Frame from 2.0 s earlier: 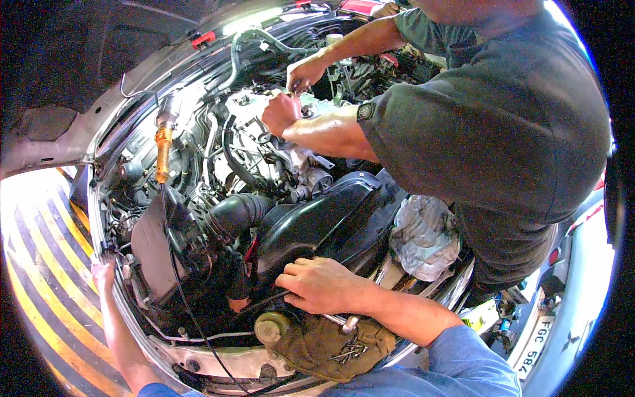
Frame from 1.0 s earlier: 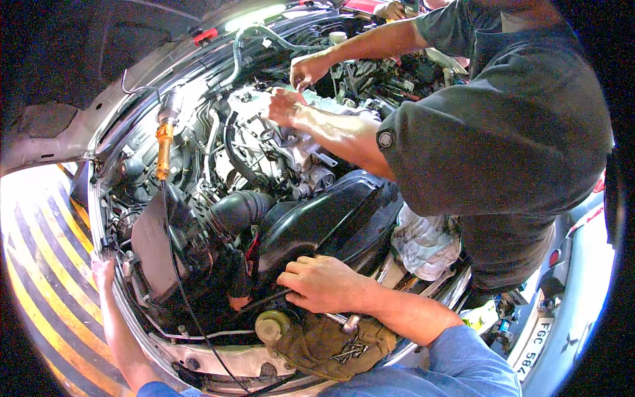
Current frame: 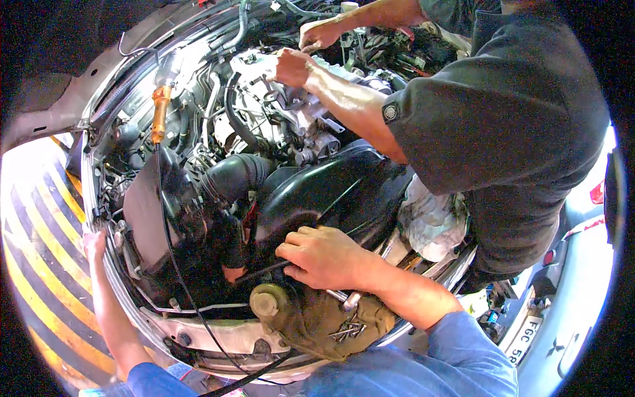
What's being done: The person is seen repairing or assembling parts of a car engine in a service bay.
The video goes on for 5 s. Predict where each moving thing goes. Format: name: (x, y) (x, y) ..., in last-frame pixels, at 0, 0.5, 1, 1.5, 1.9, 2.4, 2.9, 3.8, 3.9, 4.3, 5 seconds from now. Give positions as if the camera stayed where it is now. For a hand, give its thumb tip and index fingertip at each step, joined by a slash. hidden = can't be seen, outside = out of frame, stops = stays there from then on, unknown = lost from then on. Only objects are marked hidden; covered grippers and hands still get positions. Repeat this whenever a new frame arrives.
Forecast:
left hand: (108, 226)/(94, 228) (104, 228)/(90, 224) (102, 227)/(90, 223) (100, 228)/(86, 223) (102, 230)/(87, 222) (102, 232)/(91, 221) (90, 235)/(77, 227) (101, 233)/(89, 226) (100, 234)/(88, 226) (102, 232)/(91, 223) (104, 229)/(90, 221)

